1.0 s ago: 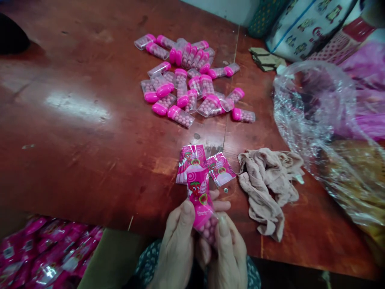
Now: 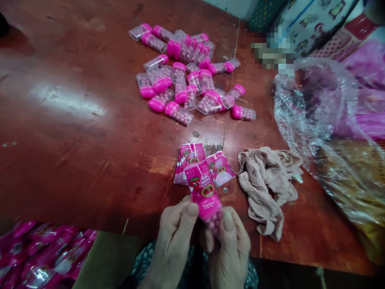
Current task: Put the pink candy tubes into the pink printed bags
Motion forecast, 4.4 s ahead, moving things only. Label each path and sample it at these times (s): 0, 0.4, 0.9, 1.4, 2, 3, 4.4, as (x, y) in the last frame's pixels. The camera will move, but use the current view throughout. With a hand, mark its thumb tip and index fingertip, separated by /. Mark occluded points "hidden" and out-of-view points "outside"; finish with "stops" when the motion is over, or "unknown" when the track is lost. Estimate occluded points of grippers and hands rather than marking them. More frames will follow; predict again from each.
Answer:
pink-capped candy tube: (213, 217) (212, 218) (208, 216) (211, 214) (247, 258) (248, 251) (237, 241)
pink printed bag: (202, 187) (194, 189) (186, 185) (190, 184) (218, 215) (257, 213) (259, 218)
left hand: (198, 204)/(203, 218) (196, 204)/(202, 222) (192, 201)/(194, 213) (204, 204)/(206, 210) (246, 238)/(248, 229) (262, 263)/(251, 244) (250, 251)/(230, 202)
right hand: (224, 214)/(215, 231) (225, 215)/(212, 235) (223, 216)/(209, 232) (217, 215)/(203, 230) (243, 257)/(225, 264) (269, 233)/(257, 257) (253, 224)/(242, 225)

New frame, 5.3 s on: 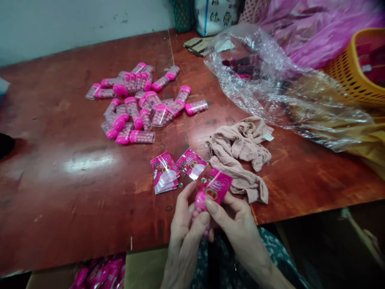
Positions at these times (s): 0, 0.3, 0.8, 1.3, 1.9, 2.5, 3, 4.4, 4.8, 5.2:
pink-capped candy tube: (203, 212) (205, 219) (188, 200) (190, 214) (188, 211) (189, 207) (187, 204) hidden hidden hidden
pink printed bag: (215, 185) (222, 194) (174, 178) (173, 187) (173, 187) (174, 186) (175, 185) hidden hidden hidden
left hand: (206, 208)/(195, 185) (218, 216)/(199, 189) (185, 195)/(188, 193) (184, 198)/(191, 194) (178, 197)/(189, 191) (186, 193)/(194, 189) (180, 192)/(195, 188) unknown
right hand: (205, 201)/(201, 209) (202, 201)/(206, 216) (191, 217)/(190, 203) (197, 226)/(192, 229) (195, 214)/(193, 223) (193, 216)/(190, 221) (192, 207)/(190, 214) (231, 188)/(230, 170) (226, 172)/(228, 163) (195, 164)/(195, 169)

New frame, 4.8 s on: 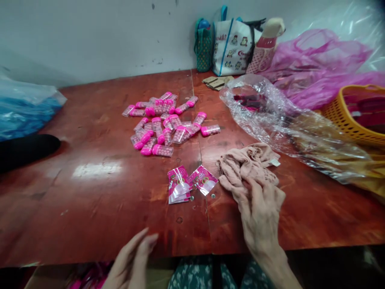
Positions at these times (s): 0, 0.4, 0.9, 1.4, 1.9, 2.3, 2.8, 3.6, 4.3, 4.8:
pink printed bag: (204, 181) (203, 174) (205, 175) (197, 186) (198, 188) (193, 189) (189, 195) (111, 109) (151, 105) (153, 108)
right hand: (237, 189)/(239, 181) (207, 179)/(207, 184) (210, 183)/(207, 182) (203, 189)/(201, 191) (205, 185)/(203, 195) (207, 185)/(200, 198) (196, 192)/(196, 206) (177, 103)/(183, 96) (153, 106)/(160, 108) (190, 102)/(189, 98)

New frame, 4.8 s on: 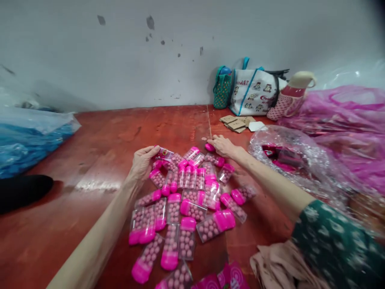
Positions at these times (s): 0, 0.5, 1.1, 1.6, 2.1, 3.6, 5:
pink printed bag: (168, 156) (156, 203) outside outside outside outside outside
pink-capped candy tube: (212, 148) (220, 162) outside outside outside outside outside
left hand: (160, 146)/(161, 148) (147, 198)/(148, 193) outside outside outside outside outside
right hand: (210, 147)/(209, 141) (212, 162)/(211, 158) outside outside outside outside outside

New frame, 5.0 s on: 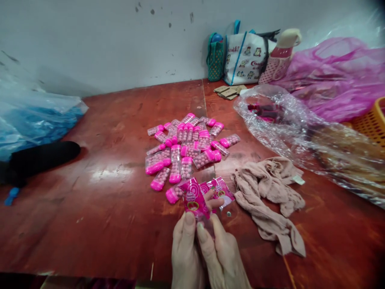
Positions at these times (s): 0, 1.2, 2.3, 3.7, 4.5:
pink printed bag: (194, 198) (179, 193) (187, 204) hidden hidden
pink-capped candy tube: (202, 220) (187, 209) (191, 211) hidden hidden
right hand: (203, 231)/(199, 222) (192, 225)/(184, 232) (193, 221)/(186, 231) (273, 217)/(264, 215) (227, 195)/(223, 191)

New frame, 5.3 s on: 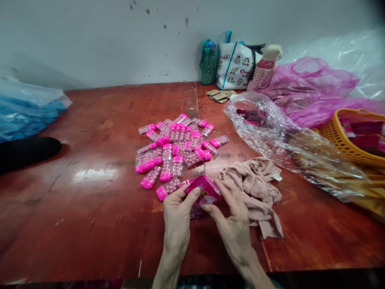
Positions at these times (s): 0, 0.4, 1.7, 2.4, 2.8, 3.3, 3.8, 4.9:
pink printed bag: (203, 191) (207, 191) (207, 194) (195, 190) (182, 198) (159, 192) (167, 191) (177, 193)
pink-capped candy tube: (196, 157) (196, 157) (196, 157) (196, 157) (196, 157) (195, 163) (193, 191) (202, 207)
left hand: (201, 188)/(201, 182) (202, 188)/(202, 184) (209, 187)/(208, 192) (197, 193)/(185, 182) (180, 189)/(176, 188) (155, 184)/(151, 184) (163, 183)/(161, 183) (177, 185)/(180, 178)
right hand: (207, 200)/(212, 179) (220, 189)/(216, 196) (208, 198)/(210, 215) (210, 196)/(208, 211) (207, 184)/(205, 205) (189, 160)/(198, 153) (186, 197)/(190, 175) (191, 210)/(187, 205)

